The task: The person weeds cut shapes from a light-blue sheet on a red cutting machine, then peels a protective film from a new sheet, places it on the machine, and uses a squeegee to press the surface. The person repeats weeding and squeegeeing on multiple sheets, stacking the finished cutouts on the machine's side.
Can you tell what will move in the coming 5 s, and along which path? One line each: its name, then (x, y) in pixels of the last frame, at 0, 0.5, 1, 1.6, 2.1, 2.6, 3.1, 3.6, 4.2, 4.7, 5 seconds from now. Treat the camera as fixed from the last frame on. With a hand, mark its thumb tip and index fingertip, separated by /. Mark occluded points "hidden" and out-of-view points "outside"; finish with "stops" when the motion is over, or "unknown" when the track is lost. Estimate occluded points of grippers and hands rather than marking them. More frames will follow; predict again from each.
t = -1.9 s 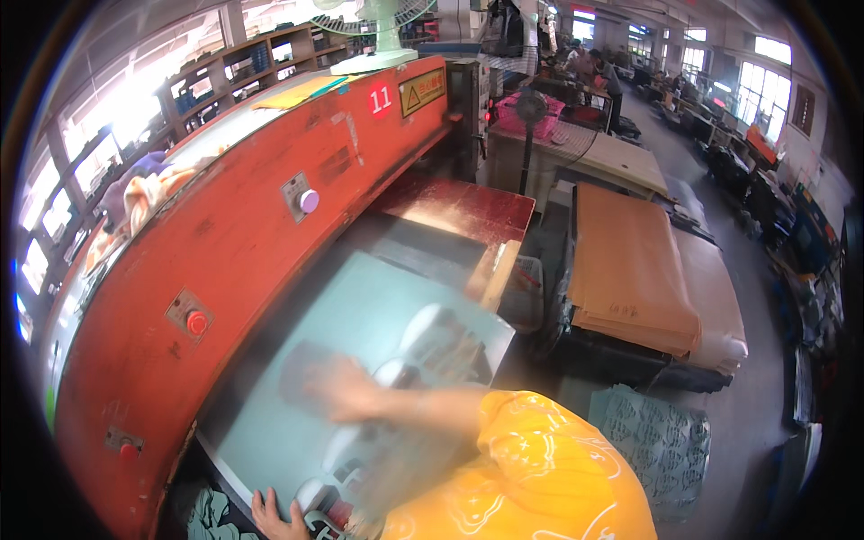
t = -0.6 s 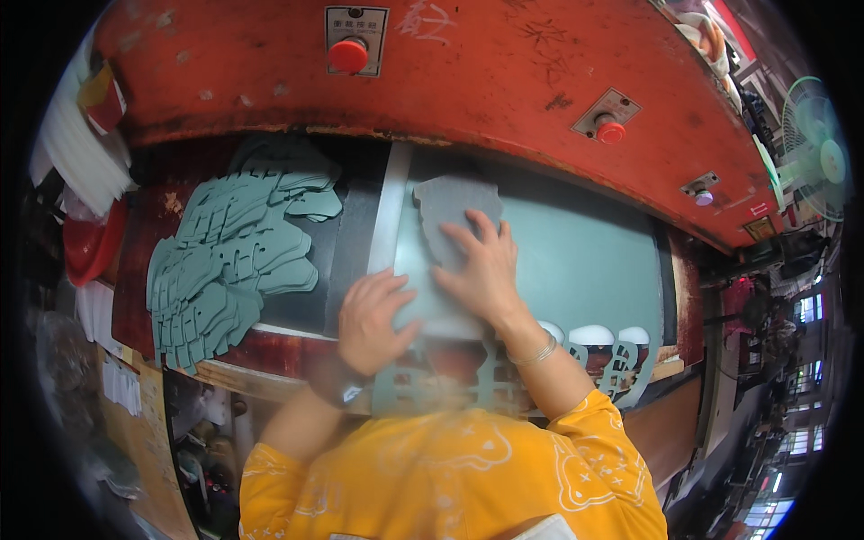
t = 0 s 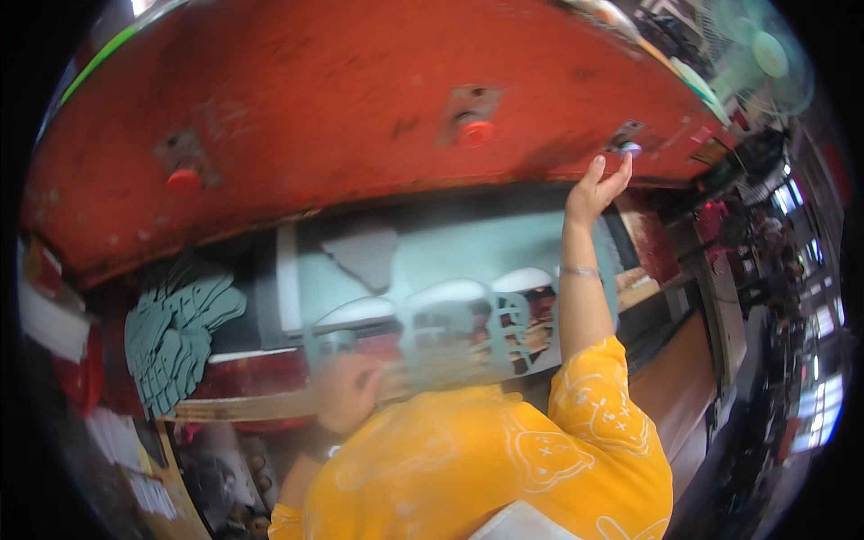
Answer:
gray metal cutting die: (365, 256) hidden hidden (365, 317) (404, 343) (457, 316) (460, 340) hidden hidden (459, 389) (488, 399)
light-blue sheet: (452, 277) (454, 321) (456, 318) (477, 332) (494, 348) (456, 369) (489, 374) (525, 395) (516, 395) (550, 399) (538, 402)
red sliding press table with wooden handle: (391, 304) (388, 324) (389, 326) (395, 370) (395, 370) (395, 370) (445, 393) (494, 400) (493, 401) (484, 452) (484, 452)
left hand: (375, 372)/(372, 369) (371, 347)/(365, 347) (372, 349)/(363, 354) (340, 402)/(325, 375) (403, 392)/(355, 354) (396, 382)/(359, 351) (433, 437)/(431, 437) (415, 423)/(401, 416) (408, 440)/(395, 422) (462, 463)/(425, 427) (497, 469)/(455, 433)
right hand: (595, 156)/(626, 152) (581, 242)/(606, 226) (476, 354)/(475, 321) (370, 339)/(372, 278) (429, 391)/(419, 333) (451, 359)/(450, 325) (651, 213)/(679, 208) (542, 392)/(542, 372) (518, 433)/(521, 405) (459, 445)/(462, 400) (498, 458)/(499, 413)

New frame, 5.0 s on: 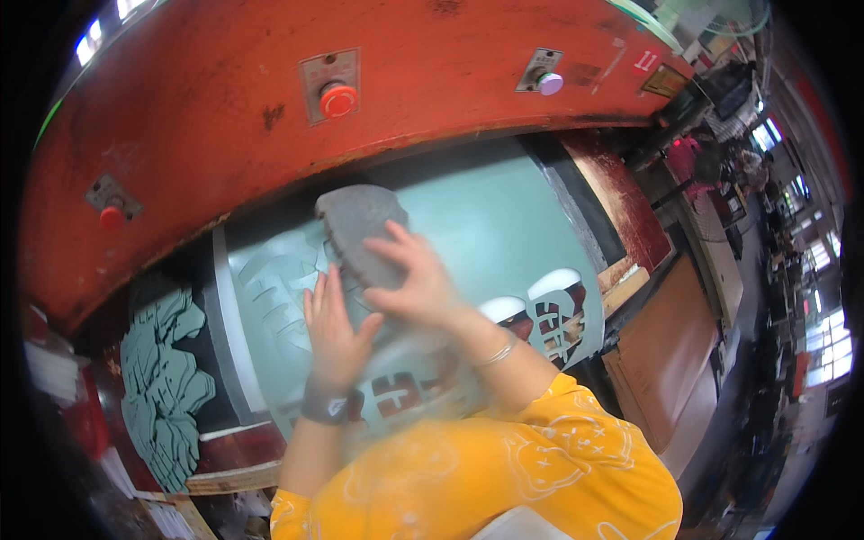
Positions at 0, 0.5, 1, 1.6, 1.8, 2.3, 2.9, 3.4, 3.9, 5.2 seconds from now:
gray metal cutting die: (362, 232) (442, 214) (451, 269) (451, 269) (451, 269) (451, 269) (466, 283) (537, 268) (538, 270) hidden
light-blue sheet: (432, 256) (399, 273) (397, 312) (436, 325) (440, 322) (454, 339) (423, 344) (453, 334) (447, 343) (437, 330)
red sliding press table with wooden handle: (378, 304) (378, 304) (387, 339) (431, 334) (439, 332) (454, 360) (433, 382) (433, 382) (433, 382) (420, 331)
left hand: (380, 314)/(333, 268) (385, 313)/(349, 275) (413, 370)/(412, 364) (408, 382)/(399, 385) (410, 384)/(397, 392) (436, 414)/(425, 416) (493, 366)/(434, 318) (496, 370)/(451, 326) (486, 379)/(462, 341) (411, 378)/(393, 356)
right hand: (375, 296)/(371, 243) (448, 271)/(445, 234) (587, 139)/(627, 133) (473, 362)/(478, 349) (468, 366)/(477, 352) (497, 383)/(501, 371) (472, 346)/(477, 295) (549, 308)/(544, 263) (544, 285)/(560, 243) (556, 296)/(564, 279)

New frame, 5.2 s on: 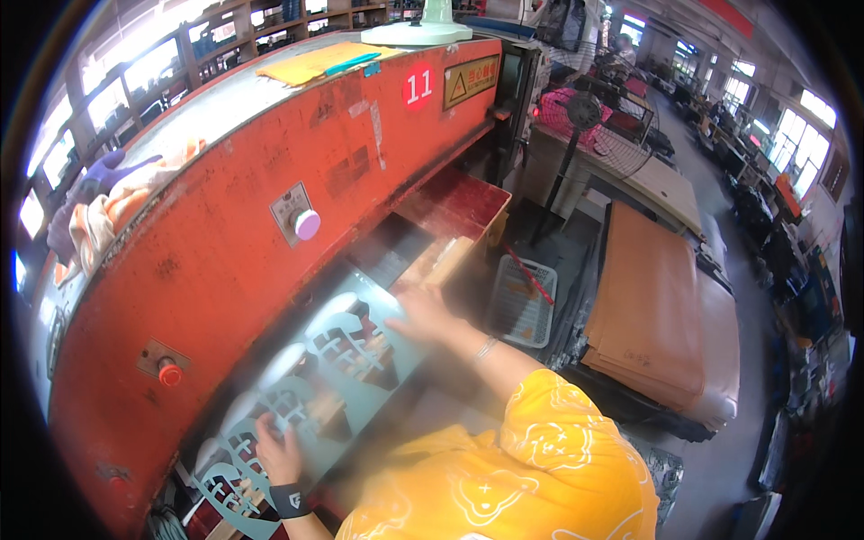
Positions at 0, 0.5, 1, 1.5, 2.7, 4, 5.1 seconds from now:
gray metal cutting die: hidden (353, 332) (382, 333) (459, 295) (490, 316) stops
light-blue sheet: (308, 391) (320, 421) (326, 430) (341, 410) (380, 412) (354, 437) (377, 381)
red sliding press table with wooden handle: (311, 398) (336, 423) (346, 424) stops
bunch of light-blue cutouts: hidden hidden (372, 354) (372, 354) (422, 373) (375, 440) (249, 360)
left hand: (291, 432)/(272, 419) (357, 472)/(334, 456) (424, 392)/(370, 362) outside/(250, 539) (437, 378)/(438, 365) (429, 483)/(445, 454) (214, 353)/(232, 329)
right hand: (388, 323)/(398, 303) (377, 349)/(367, 300) (406, 358)/(394, 317) (476, 318)/(466, 287) (476, 356)/(470, 354) (458, 378)/(468, 378) (398, 355)/(410, 336)

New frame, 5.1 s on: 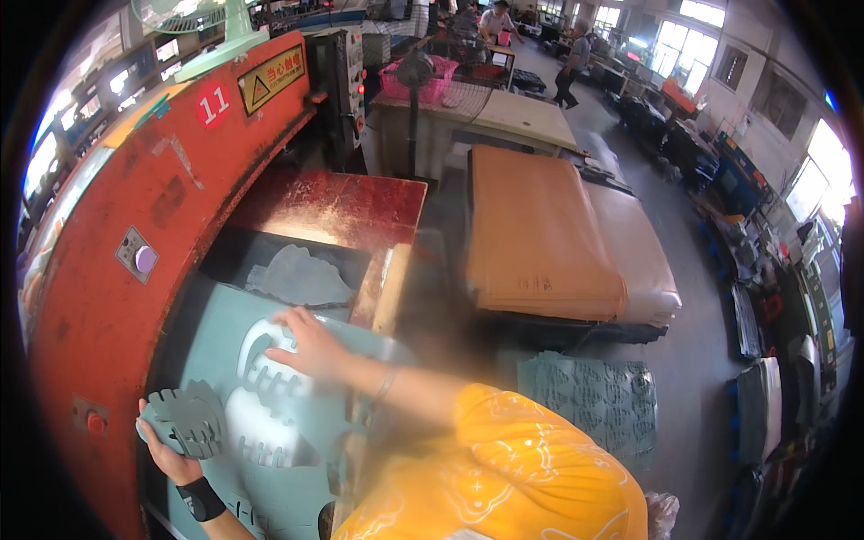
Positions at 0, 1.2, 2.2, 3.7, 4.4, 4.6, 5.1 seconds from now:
light-blue sheet: (263, 391) (254, 412) (255, 452) (239, 481) (222, 483) stops
bunch of light-blue cutouts: (185, 418) (156, 419) (210, 475) outside outside outside outside
left hand: (145, 416)/(153, 392) (103, 420)/(102, 390) (185, 485)/(194, 471) outside outside/(207, 537) outside/(200, 537) outside
right hand: (269, 361)/(276, 340) (270, 396)/(265, 394) (252, 394)/(248, 388) (260, 492)/(267, 486) outside/(212, 531) (217, 534)/(218, 523) (203, 537)/(207, 528)

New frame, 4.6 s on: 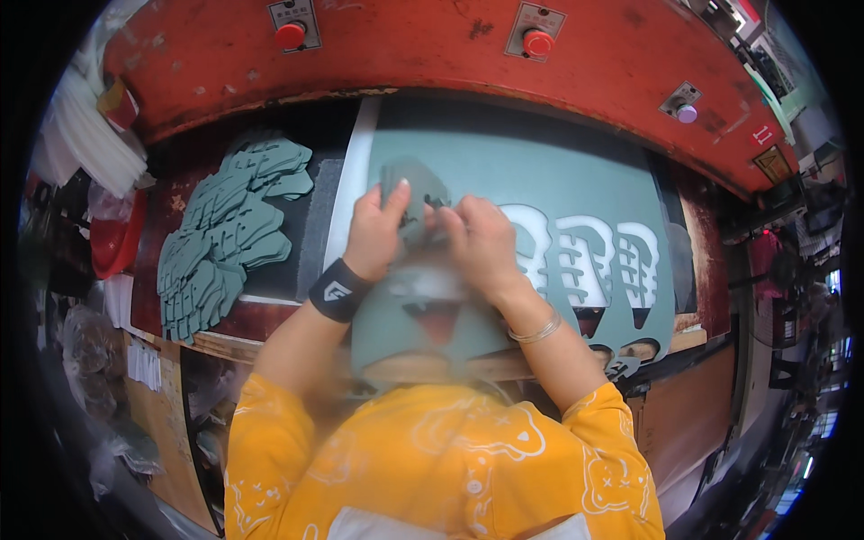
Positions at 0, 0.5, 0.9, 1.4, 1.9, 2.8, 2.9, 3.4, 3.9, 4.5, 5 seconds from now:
gray metal cutting die: (680, 256) (680, 256) (680, 256) (680, 256) (680, 256) (677, 242) (684, 245) (538, 204) (500, 215) (401, 176) (404, 210)
light-blue sheet: (506, 216) (506, 216) (506, 216) (498, 216) (531, 243) (528, 228) (527, 226) (532, 249) (457, 238) (473, 224) (467, 254)
red sliding press table with wooden handle: (432, 236) (432, 236) (432, 236) (432, 236) (432, 236) (432, 236) (432, 236) (432, 236) (432, 236) (432, 236) (385, 272)
bunch of light-blue cutouts: (413, 202) (407, 196) (180, 139) (185, 243) hidden hidden hidden hidden hidden hidden hidden
left hand: (402, 183)/(418, 190) (402, 159)/(414, 162) (146, 113)/(170, 121) (265, 317)/(247, 287) (357, 205)/(346, 180) (336, 268)/(324, 241) (339, 266)/(327, 239) (348, 271)/(341, 239) (367, 287)/(360, 264) (369, 292)/(361, 270) (377, 339)/(375, 327)
right hand: (444, 219)/(462, 220) (438, 199)/(453, 206) (476, 248)/(488, 252) (662, 279)/(674, 264) (671, 299)/(678, 293) (651, 267)/(666, 245) (666, 257)/(675, 239) (514, 255)/(528, 212) (504, 270)/(506, 225) (402, 234)/(401, 200) (572, 177)/(595, 149)

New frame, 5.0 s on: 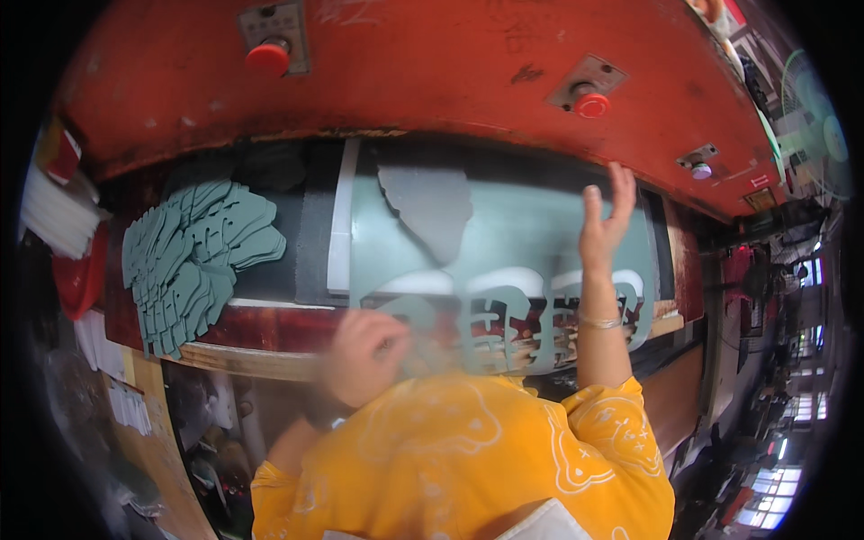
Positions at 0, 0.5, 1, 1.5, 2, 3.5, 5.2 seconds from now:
gray metal cutting die: (429, 209) hidden hidden hidden (421, 323) (593, 414) (593, 414)
light-blue sheet: (493, 256) (523, 295) (544, 302) (538, 308) (566, 351) (525, 410) (501, 406)
red sliding press table with wooden handle: (405, 270) (542, 350) (599, 359) (590, 378) (484, 523) stops
left hand: (403, 340)/(404, 330) (404, 334)/(399, 331) (396, 320)/(378, 325) (396, 339)/(379, 348) (399, 384)/(371, 339) (382, 422)/(388, 398) unknown
right hand: (589, 188)/(612, 164) (712, 208)/(731, 224) (521, 333)/(532, 316) (522, 357)/(529, 333) (409, 372)/(434, 319) (439, 448)/(434, 424) (515, 408)/(509, 374)

